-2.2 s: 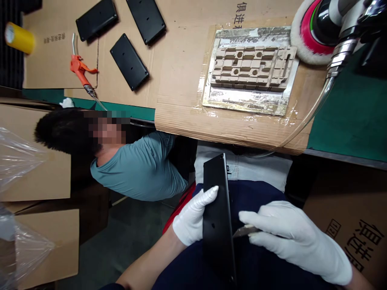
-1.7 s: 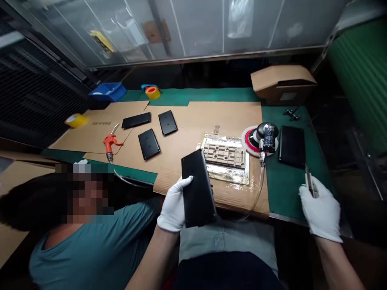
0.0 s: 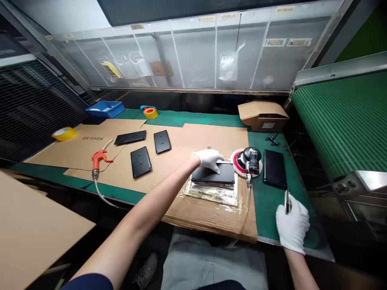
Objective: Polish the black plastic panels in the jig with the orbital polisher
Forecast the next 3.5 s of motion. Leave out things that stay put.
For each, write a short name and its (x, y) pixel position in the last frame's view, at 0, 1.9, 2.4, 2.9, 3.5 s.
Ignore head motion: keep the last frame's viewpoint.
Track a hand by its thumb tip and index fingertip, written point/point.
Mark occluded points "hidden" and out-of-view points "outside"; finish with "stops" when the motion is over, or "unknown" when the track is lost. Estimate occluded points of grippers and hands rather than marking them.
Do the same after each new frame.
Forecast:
black plastic panel: (214, 172) (201, 186) stops
orbital polisher with red and white pad: (247, 161) (198, 169) (198, 169) (197, 177) (195, 181)
utility knife: (287, 202) (280, 206) stops
left hand: (220, 177)/(224, 166) (191, 147)/(199, 146) (157, 184)/(160, 177) (163, 187)/(165, 180) (162, 187)/(164, 181)

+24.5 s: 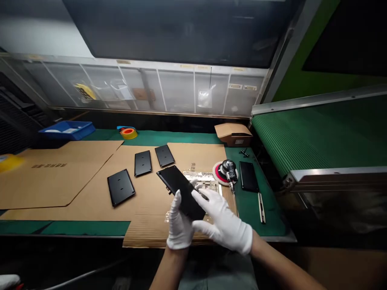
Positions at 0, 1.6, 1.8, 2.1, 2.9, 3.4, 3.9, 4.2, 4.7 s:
black plastic panel: (183, 193) (192, 267) outside outside outside outside outside outside (176, 274)
utility knife: (261, 207) (235, 242) (227, 221) (232, 217) outside outside outside outside (272, 210)
left hand: (177, 191)/(190, 179) (191, 271)/(200, 265) (193, 259)/(206, 274) (204, 283)/(210, 273) outside/(192, 285) outside/(191, 288) outside outside (173, 246)/(178, 240)
right hand: (200, 213)/(200, 185) (215, 250)/(224, 259) (211, 240)/(224, 247) (227, 219)/(222, 227) outside outside outside outside (265, 211)/(265, 205)

